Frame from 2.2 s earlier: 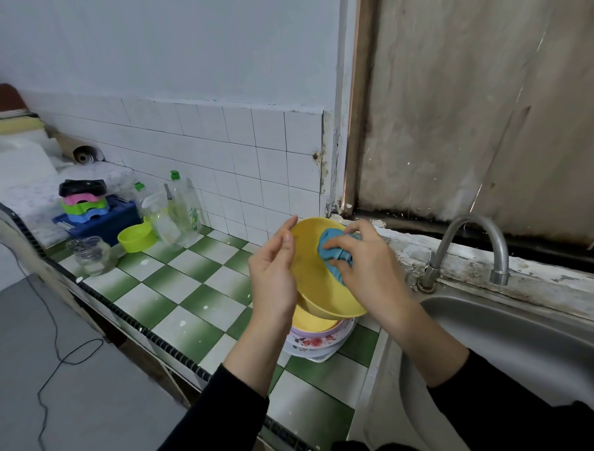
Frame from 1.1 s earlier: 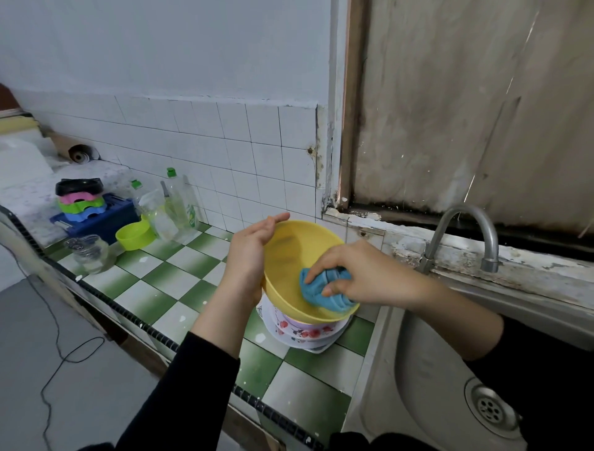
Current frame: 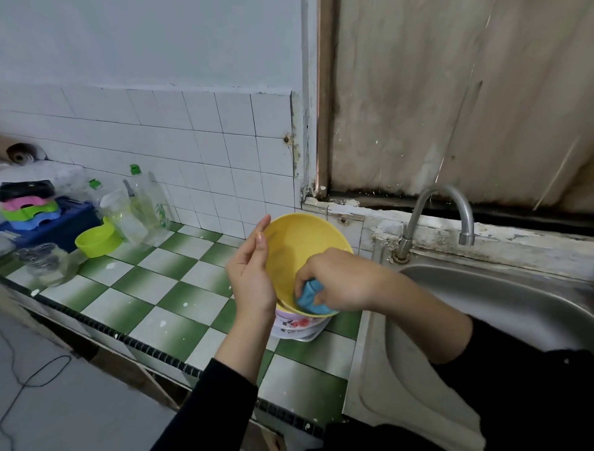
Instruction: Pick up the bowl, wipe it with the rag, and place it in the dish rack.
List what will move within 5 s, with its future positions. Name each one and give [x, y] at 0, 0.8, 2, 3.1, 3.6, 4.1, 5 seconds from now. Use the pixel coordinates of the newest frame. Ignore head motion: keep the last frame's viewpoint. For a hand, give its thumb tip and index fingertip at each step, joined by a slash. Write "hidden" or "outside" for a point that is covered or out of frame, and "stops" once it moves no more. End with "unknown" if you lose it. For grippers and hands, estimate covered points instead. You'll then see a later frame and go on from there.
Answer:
yellow plastic bowl: [299, 256] [306, 282] hidden hidden hidden hidden hidden
blue rag: [314, 297] [320, 314] hidden hidden hidden hidden hidden
left hand: [260, 233]/[266, 216] [269, 247]/[281, 236] outside unknown
right hand: [319, 291]/[295, 292] [329, 312]/[294, 315] unknown

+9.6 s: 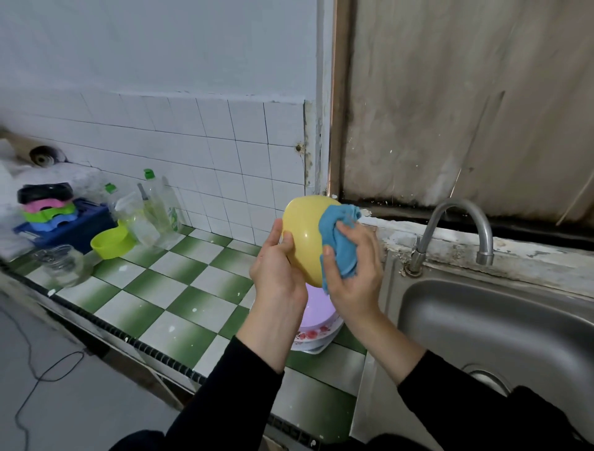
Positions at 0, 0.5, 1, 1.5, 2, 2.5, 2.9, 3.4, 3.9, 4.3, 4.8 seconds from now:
yellow plastic bowl: [311, 239] [338, 221] [338, 214] [327, 250] [299, 218] [325, 212] [317, 255] [299, 244] [321, 239] [297, 237] [284, 253]
blue rag: [339, 242] [372, 246] [395, 226] [350, 204] [329, 207] [387, 229] [354, 210] [335, 239] [291, 246] [286, 274] [305, 287]
left hand: [293, 236]/[283, 219] [308, 229]/[304, 209] [291, 220]/[294, 193] [302, 236]/[300, 212] [290, 215]/[281, 194] [284, 230]/[276, 205] [295, 236]/[307, 212] [285, 206]/[271, 195] [277, 212]/[281, 193] [249, 207]/[266, 191] [236, 213]/[260, 202]
right hand: [330, 243]/[337, 226] [358, 250]/[380, 241] [402, 206]/[409, 187] [337, 200]/[329, 181] [317, 218]/[313, 191] [389, 215]/[401, 193] [349, 196]/[342, 178] [331, 218]/[323, 212] [280, 237]/[270, 215] [273, 284]/[254, 258] [308, 298]/[277, 295]

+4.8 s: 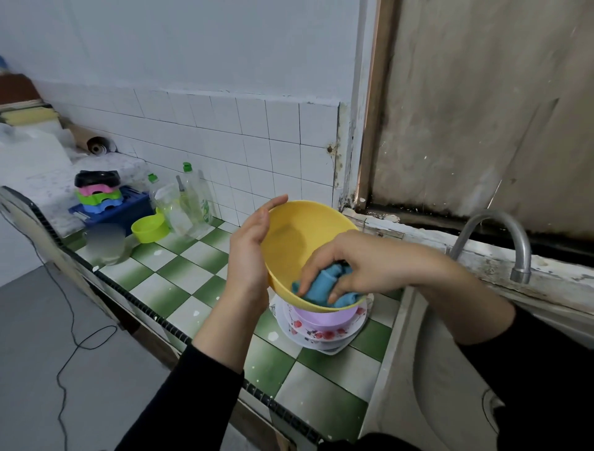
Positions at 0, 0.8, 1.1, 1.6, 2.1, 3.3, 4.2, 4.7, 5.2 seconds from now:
yellow plastic bowl: [308, 249] [303, 257] [324, 283] [303, 303] [294, 279] [294, 295] [320, 299] [311, 277] [320, 280]
blue rag: [326, 285] [309, 294] [307, 277] [299, 271] [296, 310] [329, 308] [293, 291] [283, 278] [302, 274]
left hand: [265, 207]/[288, 198] [259, 224]/[283, 211] [280, 233]/[299, 219] [268, 234]/[295, 238] [253, 245]/[270, 232] [249, 246]/[276, 246] [263, 261]/[279, 246] [255, 241]/[271, 228] [264, 231]/[287, 228]
right hand: [327, 296]/[298, 289] [306, 310]/[277, 294] [306, 286]/[278, 271] [314, 275]/[284, 288] [277, 309]/[262, 291] [318, 309]/[297, 313] [282, 270]/[273, 266] [270, 278]/[265, 255] [293, 280]/[271, 267]

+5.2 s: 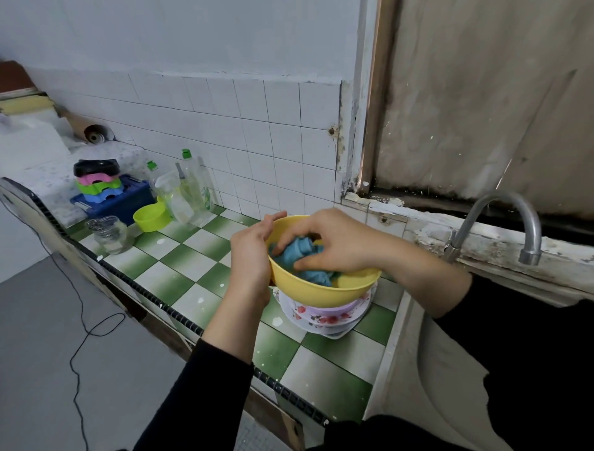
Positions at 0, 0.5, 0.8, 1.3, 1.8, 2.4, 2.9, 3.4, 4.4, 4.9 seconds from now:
yellow plastic bowl: [323, 265] [327, 269] [318, 268] [299, 273] [340, 283] outside hidden hidden hidden hidden
blue rag: [304, 259] [317, 273] [326, 261] [308, 259] [367, 318] outside hidden hidden hidden hidden
left hand: [265, 216]/[288, 212] [270, 222]/[293, 215] [271, 220]/[288, 209] [255, 222]/[277, 216] [305, 234]/[316, 219] [548, 335]/[566, 312] unknown
right hand: [296, 266]/[273, 253] [300, 286]/[279, 268] [305, 264]/[290, 245] [321, 258]/[285, 260] [363, 318]/[333, 302] outside unknown

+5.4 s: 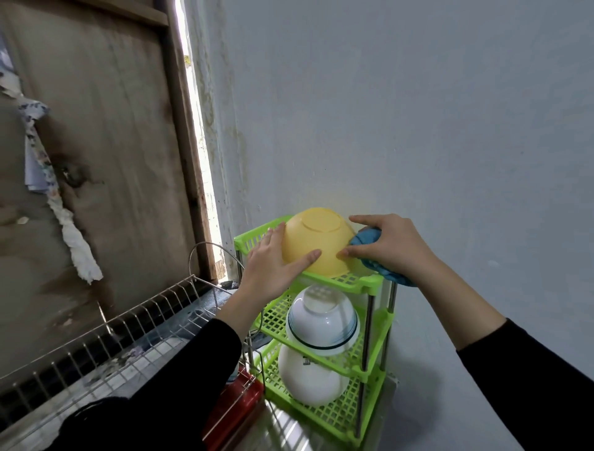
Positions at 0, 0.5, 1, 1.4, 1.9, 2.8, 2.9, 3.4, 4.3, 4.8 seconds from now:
yellow plastic bowl: [318, 241] [325, 259] [325, 259] hidden hidden hidden hidden hidden hidden hidden
blue rag: [377, 254] [409, 357] outside hidden hidden hidden hidden hidden hidden hidden
left hand: [324, 251]/[282, 221] [296, 343]/[260, 293] outside unknown
right hand: [340, 253]/[348, 218] [355, 355]/[358, 298] outside unknown

